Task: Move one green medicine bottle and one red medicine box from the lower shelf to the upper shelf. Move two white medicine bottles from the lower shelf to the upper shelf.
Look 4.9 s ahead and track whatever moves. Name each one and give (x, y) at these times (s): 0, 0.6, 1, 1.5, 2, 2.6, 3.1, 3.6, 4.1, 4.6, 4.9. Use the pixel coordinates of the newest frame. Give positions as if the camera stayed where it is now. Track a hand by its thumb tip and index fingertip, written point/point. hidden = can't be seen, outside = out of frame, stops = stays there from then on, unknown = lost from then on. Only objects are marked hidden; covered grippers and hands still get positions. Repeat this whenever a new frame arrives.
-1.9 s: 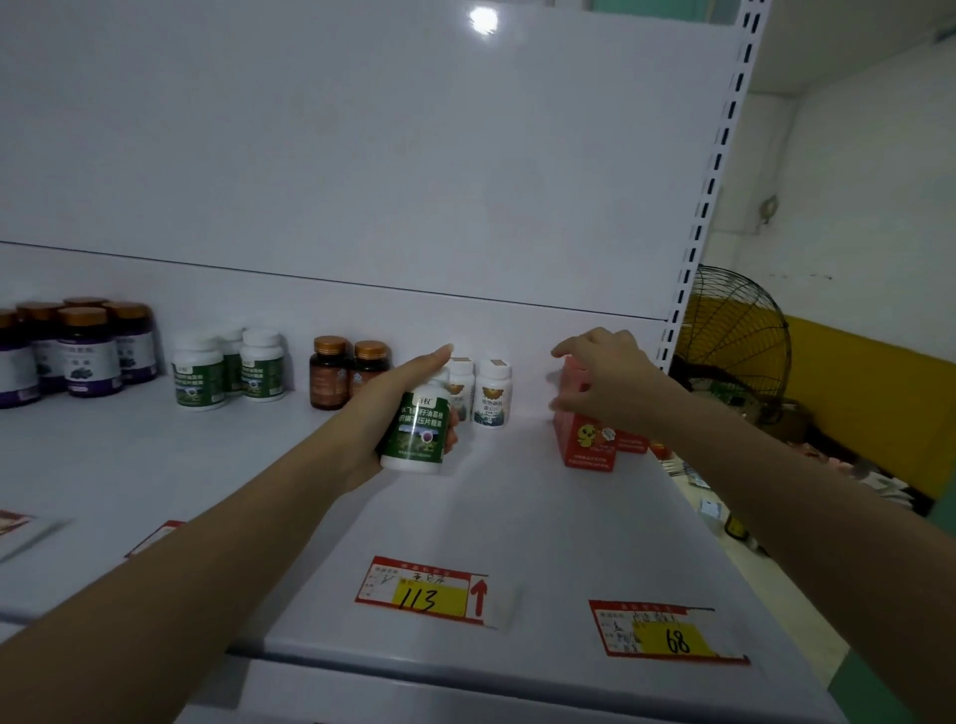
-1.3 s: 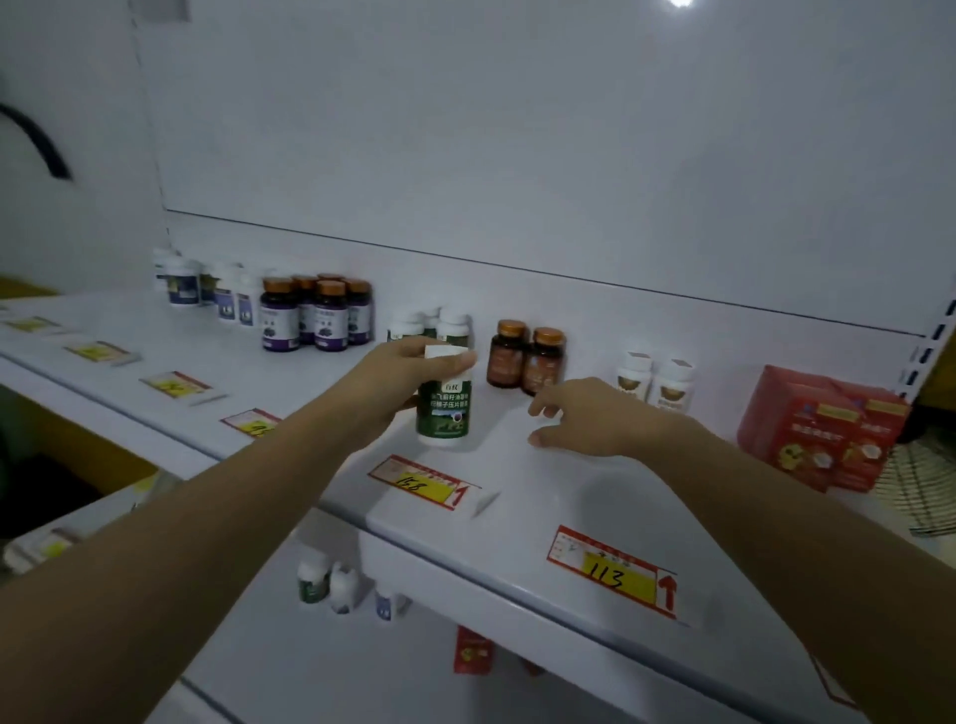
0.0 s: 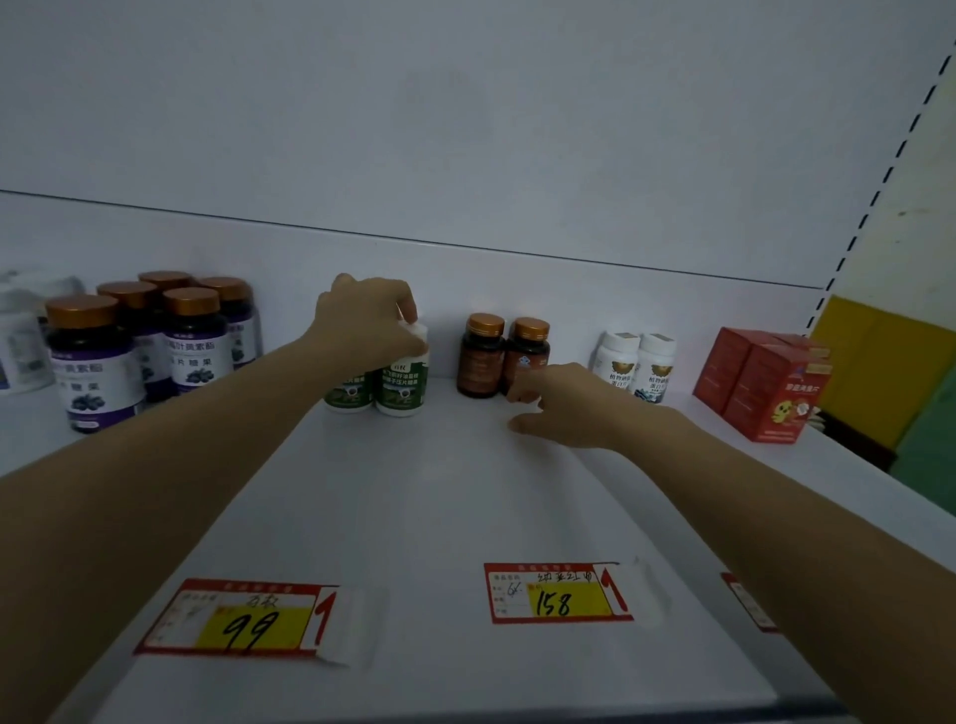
white bottle with blue stripe: hidden (700, 721) (700, 721) (700, 721) (700, 721) (700, 721) (720, 709) outside outside outside hidden
left hand: (427, 337)/(413, 316) (437, 381)/(418, 354) (492, 523)/(457, 465) outside outside (701, 720)/(668, 671) (724, 712)/(705, 673) outside outside outside unknown
right hand: (508, 418)/(505, 390) (520, 442)/(522, 406) (629, 543)/(615, 476) outside outside outside/(740, 677) outside/(751, 686) outside outside outside outside

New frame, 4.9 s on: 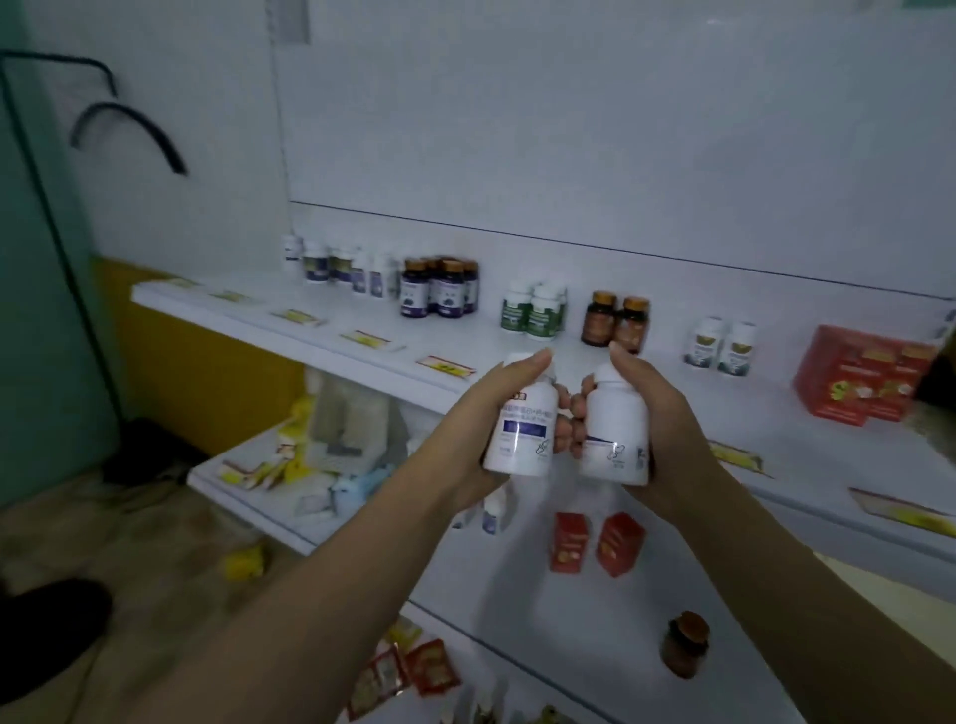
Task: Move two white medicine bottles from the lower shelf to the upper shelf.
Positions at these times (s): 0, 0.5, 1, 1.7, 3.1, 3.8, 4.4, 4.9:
white bottle with blue stripe: (523, 419) outside outside (111, 228) (282, 255) (284, 254) (276, 253) (276, 253)
white bottle with blue stripe: (615, 427) (113, 350) (10, 290) (140, 227) (300, 255) stops
left hand: (558, 360)/(559, 385) outside/(26, 320) outside (114, 194)/(129, 209) (279, 274)/(291, 252) (280, 273)/(292, 255) (229, 258)/(242, 255) (200, 274)/(223, 261)
right hand: (607, 351)/(584, 394) (74, 275)/(88, 323) outside (126, 194)/(137, 212) (290, 241)/(313, 232) (296, 242)/(318, 236) (255, 247)/(272, 247) (224, 279)/(256, 267)

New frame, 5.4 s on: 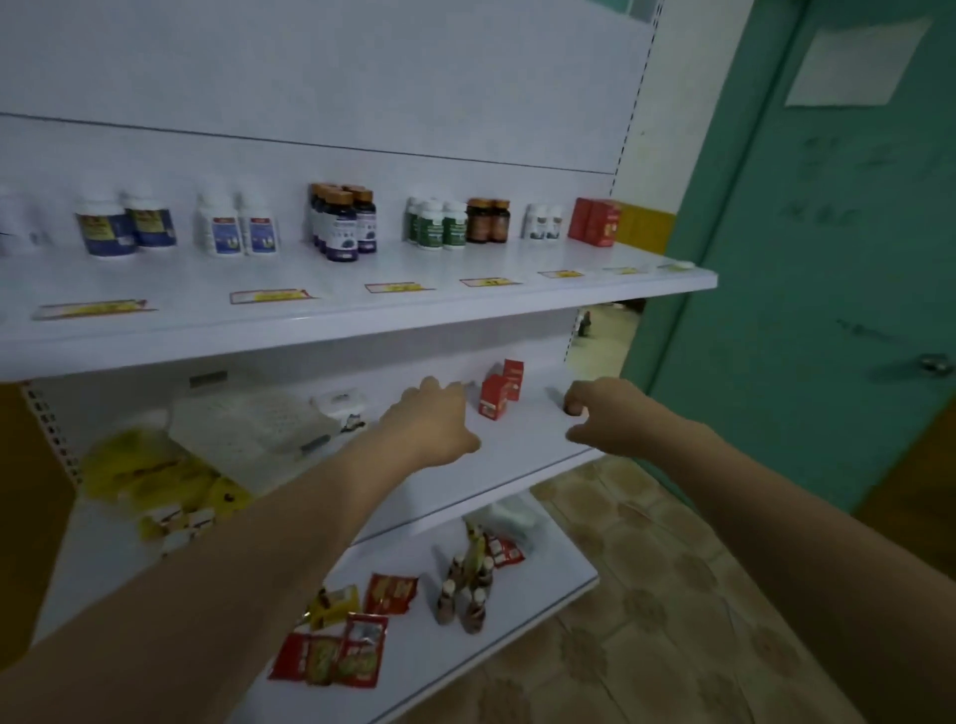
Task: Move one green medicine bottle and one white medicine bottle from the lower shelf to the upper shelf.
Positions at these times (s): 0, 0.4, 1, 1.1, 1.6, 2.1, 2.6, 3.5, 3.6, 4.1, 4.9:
green-label medicine bottle: (395, 436) (395, 436) (395, 436) (395, 436) (399, 439) (434, 441) (540, 332) (588, 280) (574, 264) (568, 194) (512, 201)
small white bottle with teal pattern: (418, 426) (418, 426) (418, 426) (418, 426) (417, 434) (461, 429) (595, 319) (644, 270) (635, 252) (610, 189) (547, 228)
left hand: (480, 442)/(458, 403) (464, 470)/(443, 457) (419, 443)/(386, 424) (412, 436)/(377, 416) (409, 438)/(390, 428) (432, 418)/(436, 419) (545, 271)/(568, 299) (627, 230)/(609, 250) (617, 234)/(590, 234) (589, 176)/(584, 175) (535, 189)/(524, 187)
right hand: (568, 429)/(565, 399) (542, 439)/(536, 412) (462, 420)/(444, 399) (447, 418)/(430, 397) (419, 428)/(406, 416) (444, 402)/(446, 408) (589, 253)/(580, 299) (640, 203)/(626, 251) (632, 189)/(615, 231) (606, 151)/(598, 178) (543, 221)/(546, 217)

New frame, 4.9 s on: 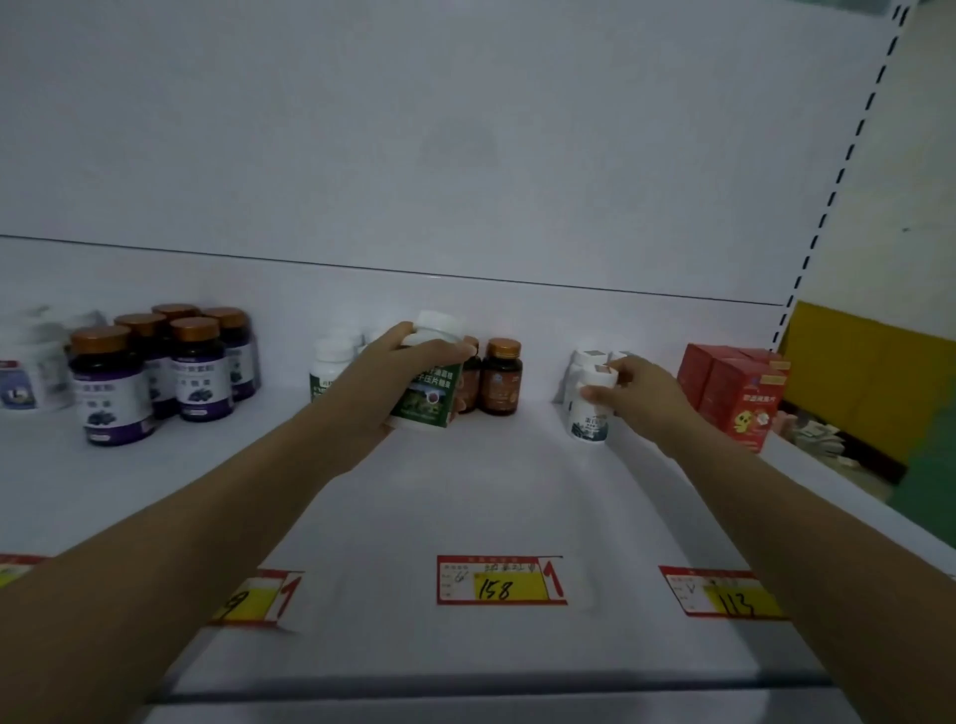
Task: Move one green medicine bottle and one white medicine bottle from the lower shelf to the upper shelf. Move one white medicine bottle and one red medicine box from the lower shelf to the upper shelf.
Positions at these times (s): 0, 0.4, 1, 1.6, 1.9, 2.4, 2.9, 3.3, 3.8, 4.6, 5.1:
green-label medicine bottle: (430, 372) (370, 383) (303, 422) (327, 401) stops
white bottle with blue picture label: (355, 686) (355, 686) (355, 686) (355, 686) (355, 686) (355, 686) (355, 686) (355, 686) (355, 686) (362, 680) outside
red medicine box with yellow chick: (468, 681) (468, 681) (468, 681) (468, 681) (468, 681) (468, 681) (468, 681) (468, 681) (468, 681) (463, 683) outside
left hand: (475, 356)/(458, 346) (411, 360)/(406, 351) (340, 409)/(314, 375) (343, 429)/(318, 383) (343, 439)/(311, 393) (291, 502)/(279, 464) outside outside outside (359, 695)/(357, 645) outside
right hand: (577, 394)/(592, 383) (589, 386)/(605, 370) (518, 394)/(531, 378) (475, 443)/(491, 424) (469, 444)/(487, 419) (447, 491)/(470, 442) outside outside outside (476, 693)/(455, 627) outside

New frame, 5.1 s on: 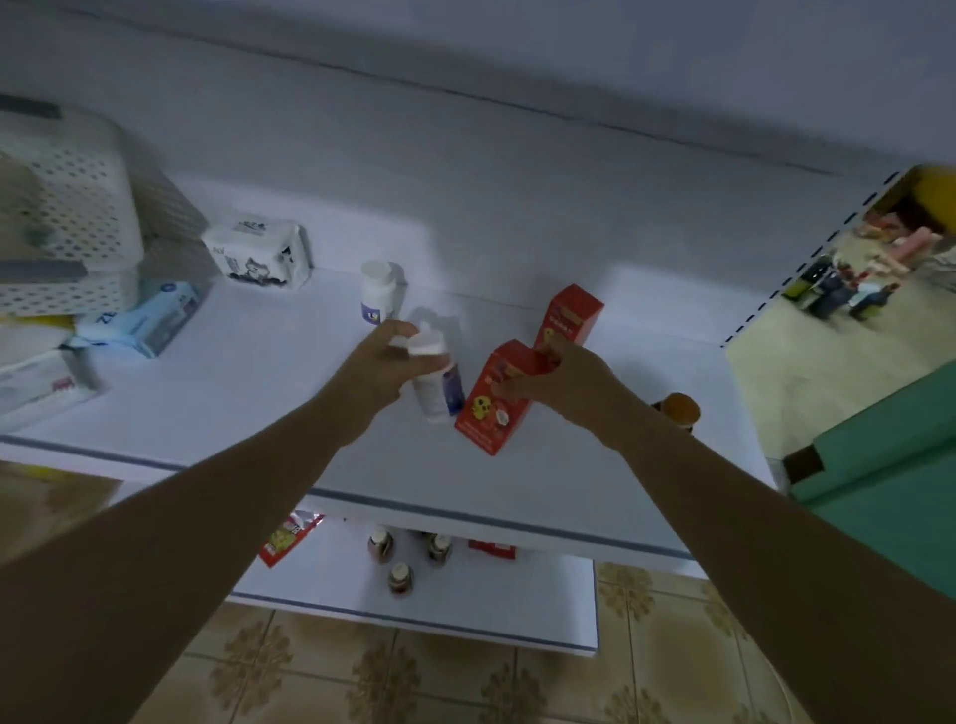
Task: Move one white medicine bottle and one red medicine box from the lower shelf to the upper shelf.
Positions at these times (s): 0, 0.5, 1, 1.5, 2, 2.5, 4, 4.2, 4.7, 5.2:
white bottle with blue picture label: (435, 376) hidden hidden hidden hidden hidden outside outside hidden hidden
red medicine box with yellow chick: (497, 397) outside hidden hidden hidden outside outside outside stops

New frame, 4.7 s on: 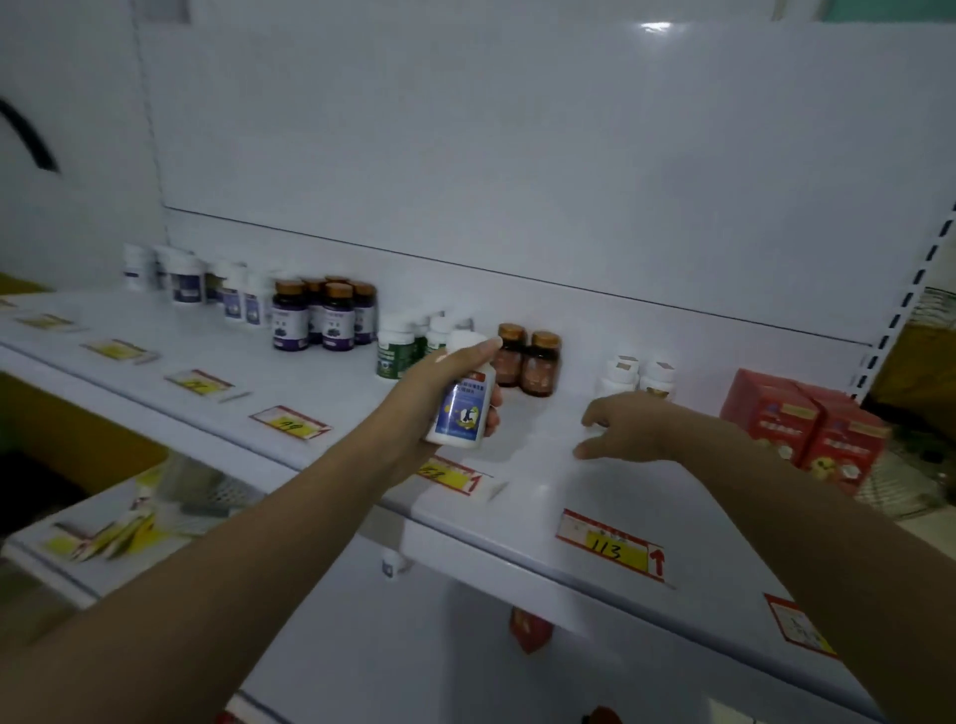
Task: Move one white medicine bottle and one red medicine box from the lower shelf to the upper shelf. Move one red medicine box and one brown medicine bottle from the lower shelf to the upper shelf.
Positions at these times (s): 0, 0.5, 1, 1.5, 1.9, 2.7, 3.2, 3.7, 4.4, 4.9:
white bottle with blue picture label: (465, 396) (107, 357) outside (134, 294) (189, 293) (197, 294) (193, 298) (193, 298) hidden hidden
left hand: (501, 349)/(496, 368) (146, 307)/(171, 313) (25, 272)/(49, 281) (162, 276)/(164, 273) (210, 284)/(215, 278) (206, 312)/(210, 308) (123, 325)/(126, 324) outside outside/(346, 707) (475, 701)/(474, 631)
right hand: (568, 446)/(581, 417) (314, 385)/(353, 369) (151, 328)/(194, 319) (198, 323)/(233, 321) (209, 318)/(240, 314) (214, 323)/(245, 319) (152, 321)/(197, 314) (8, 496)/(93, 482) outside outside

